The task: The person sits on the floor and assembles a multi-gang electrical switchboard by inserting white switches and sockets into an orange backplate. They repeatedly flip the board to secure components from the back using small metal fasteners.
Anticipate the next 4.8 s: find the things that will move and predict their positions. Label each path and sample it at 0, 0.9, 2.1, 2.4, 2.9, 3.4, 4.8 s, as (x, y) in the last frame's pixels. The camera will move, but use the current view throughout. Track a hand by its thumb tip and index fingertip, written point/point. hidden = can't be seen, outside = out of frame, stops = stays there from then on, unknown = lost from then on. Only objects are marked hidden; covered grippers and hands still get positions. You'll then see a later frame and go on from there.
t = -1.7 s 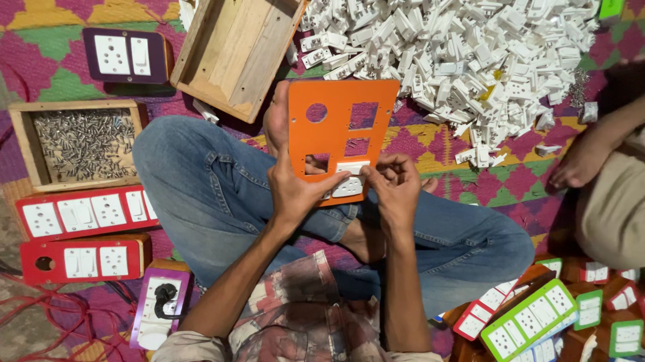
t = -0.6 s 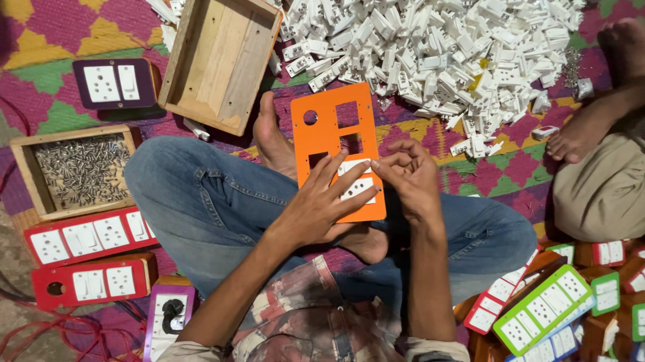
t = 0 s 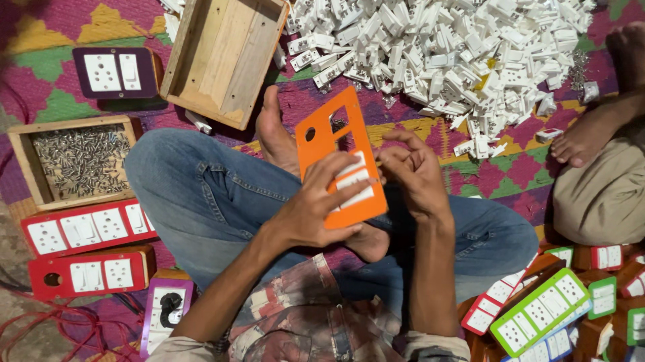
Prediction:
orange switchboard plate with white fittings: (340, 158) (308, 153) (317, 180) (316, 180) (314, 185) (308, 187) (322, 193)
left hand: (356, 228)/(371, 181) (253, 154)/(276, 134) (290, 178)/(309, 137) (291, 178)/(310, 136) (295, 185)/(311, 141) (295, 188)/(311, 141) (282, 165)/(329, 152)
right hand: (385, 157)/(387, 139) (355, 125)/(360, 121) (348, 158)/(348, 150) (349, 158)/(349, 150) (343, 156)/(348, 152) (344, 159)/(348, 149) (344, 163)/(343, 155)

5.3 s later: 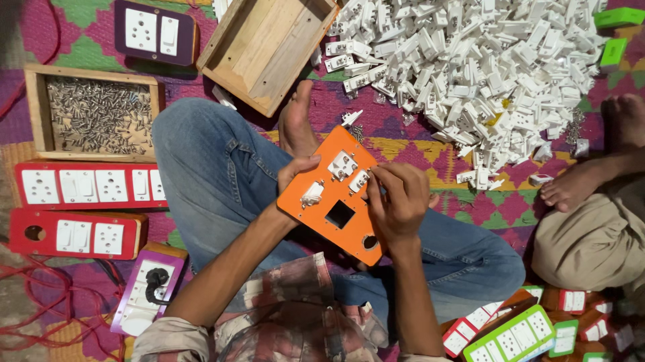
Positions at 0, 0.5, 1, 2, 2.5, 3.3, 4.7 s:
orange switchboard plate with white fittings: (338, 196) (339, 208) stops
small metal fastener: (368, 172) (374, 186) (374, 195) (372, 199) hidden hidden hidden
left hand: (313, 156)/(344, 156) (324, 161)/(362, 165) (333, 169)/(365, 176) (332, 171)/(361, 174) (330, 170)/(362, 171) (326, 171)/(361, 170) (326, 160)/(358, 162)
right hand: (372, 173)/(378, 169) (380, 189)/(386, 187) (377, 199)/(381, 192) (375, 196)/(380, 194) (368, 211)/(383, 197) (371, 213)/(378, 200) (375, 209)/(390, 195)

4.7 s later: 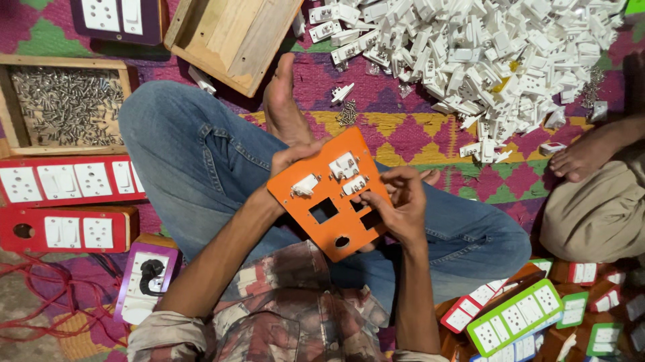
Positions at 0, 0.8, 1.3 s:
orange switchboard plate with white fittings: (331, 194) (353, 129) (371, 150)
left hand: (312, 141)/(349, 141) (312, 156)/(327, 126) (344, 156)/(342, 142)
right hand: (369, 191)/(384, 175) (387, 185)/(370, 182) (417, 154)/(415, 151)

